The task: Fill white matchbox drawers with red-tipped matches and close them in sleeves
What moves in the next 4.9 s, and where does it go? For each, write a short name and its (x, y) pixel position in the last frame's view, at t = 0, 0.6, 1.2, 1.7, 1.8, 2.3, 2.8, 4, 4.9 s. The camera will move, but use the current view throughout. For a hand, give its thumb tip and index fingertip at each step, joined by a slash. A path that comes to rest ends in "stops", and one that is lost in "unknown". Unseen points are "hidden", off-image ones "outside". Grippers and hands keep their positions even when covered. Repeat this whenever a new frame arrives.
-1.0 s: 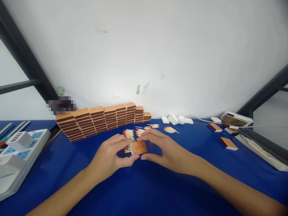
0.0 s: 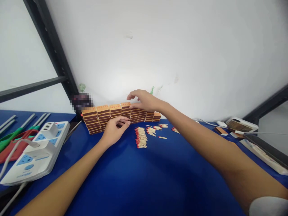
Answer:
white matchbox drawer: (176, 120) (176, 120) (176, 120) (174, 119) (174, 118) (162, 149) (163, 149) (160, 146) (160, 147)
single red-tipped match: (162, 138) (162, 138) (162, 138) (162, 138) (162, 138) (162, 138) (162, 138) (160, 139) (158, 153)
left hand: (131, 121)/(129, 120) (138, 133)/(137, 132) (138, 135)/(139, 135) (141, 137)/(141, 137) (142, 138)/(142, 138) (155, 159)/(153, 146) (154, 155)/(154, 149) (152, 151)/(152, 146) (152, 152)/(152, 147)
right hand: (130, 106)/(128, 101) (170, 125)/(169, 126) (167, 112)/(169, 115) (174, 122)/(174, 122) (176, 121)/(175, 122) (165, 152)/(164, 152) (164, 137)/(166, 137) (163, 139)/(164, 141) (155, 135)/(157, 136)

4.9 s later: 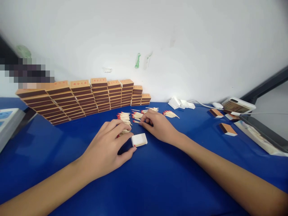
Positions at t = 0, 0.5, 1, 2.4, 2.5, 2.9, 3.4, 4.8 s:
small bunch of red-tipped matches: (137, 122) (145, 129) (147, 130) (140, 144) (140, 144) (140, 144) (140, 144) hidden
small bunch of red-tipped matches: hidden hidden hidden hidden hidden hidden (137, 120) (144, 124)
right hand: (140, 122)/(142, 124) (149, 128)/(152, 131) (152, 129)/(153, 132) (150, 127)/(150, 127) (151, 126)/(152, 126) (140, 121)/(142, 124) (141, 119)/(142, 122) (149, 122)/(150, 126)

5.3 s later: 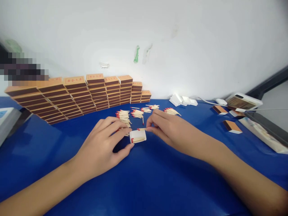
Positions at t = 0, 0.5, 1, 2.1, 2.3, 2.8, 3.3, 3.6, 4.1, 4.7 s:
white matchbox drawer: (138, 136) (138, 137) (140, 142) (140, 141) (140, 141) (140, 142) (140, 141) (139, 141) (136, 135) (138, 137)
small bunch of red-tipped matches: (142, 129) (137, 135) hidden hidden hidden hidden hidden hidden hidden hidden
small bunch of red-tipped matches: hidden hidden hidden hidden hidden hidden (138, 118) (139, 119) (136, 134) hidden
left hand: (131, 141)/(133, 133) (132, 142)/(133, 135) (133, 146)/(135, 138) (133, 146)/(135, 138) (134, 146)/(136, 138) (133, 146)/(135, 138) (133, 147)/(135, 138) (133, 146)/(135, 137) (130, 139)/(132, 131) (132, 142)/(133, 135)
right hand: (149, 127)/(150, 130) (145, 132)/(145, 134) (150, 120)/(143, 120) (141, 118)/(140, 118) (142, 118)/(141, 119) (142, 118)/(140, 118) (142, 118)/(141, 119) (143, 118)/(144, 119) (141, 130)/(141, 132) (143, 118)/(142, 118)

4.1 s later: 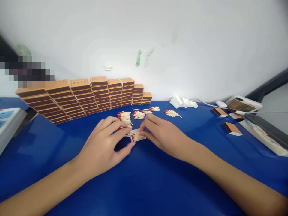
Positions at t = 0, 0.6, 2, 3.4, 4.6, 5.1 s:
small bunch of red-tipped matches: hidden hidden (143, 122) (139, 136) hidden hidden
right hand: (143, 131)/(143, 133) (144, 119)/(143, 119) (146, 122)/(149, 124) (143, 127)/(144, 129) (145, 121)/(145, 123) (144, 122)/(144, 123)

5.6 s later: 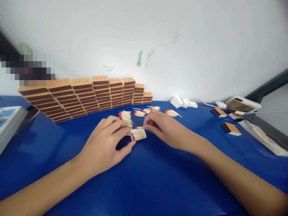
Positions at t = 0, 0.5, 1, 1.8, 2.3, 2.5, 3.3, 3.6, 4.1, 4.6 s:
small bunch of red-tipped matches: hidden hidden (139, 117) (143, 122) (142, 123) (144, 123) (139, 131) (139, 135) hidden hidden
right hand: (145, 125)/(146, 129) (146, 117)/(145, 118) (144, 118)/(143, 119) (149, 120)/(150, 124) (146, 121)/(146, 124) (148, 121)/(148, 124) (143, 128)/(145, 130) (142, 131)/(143, 132) (141, 128)/(144, 130) (144, 118)/(145, 119)

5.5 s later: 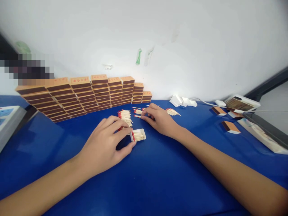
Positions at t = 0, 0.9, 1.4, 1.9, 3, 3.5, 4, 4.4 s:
small bunch of red-tipped matches: (138, 116) (141, 118) (141, 119) (138, 132) hidden hidden hidden hidden
small bunch of red-tipped matches: hidden hidden hidden hidden (139, 116) (140, 116) (141, 118) (138, 130)
right hand: (143, 117)/(143, 118) (144, 118)/(146, 119) (146, 118)/(147, 120) (141, 125)/(143, 128) (143, 116)/(139, 114) (144, 117)/(143, 118) (145, 117)/(145, 120) (142, 129)/(141, 131)

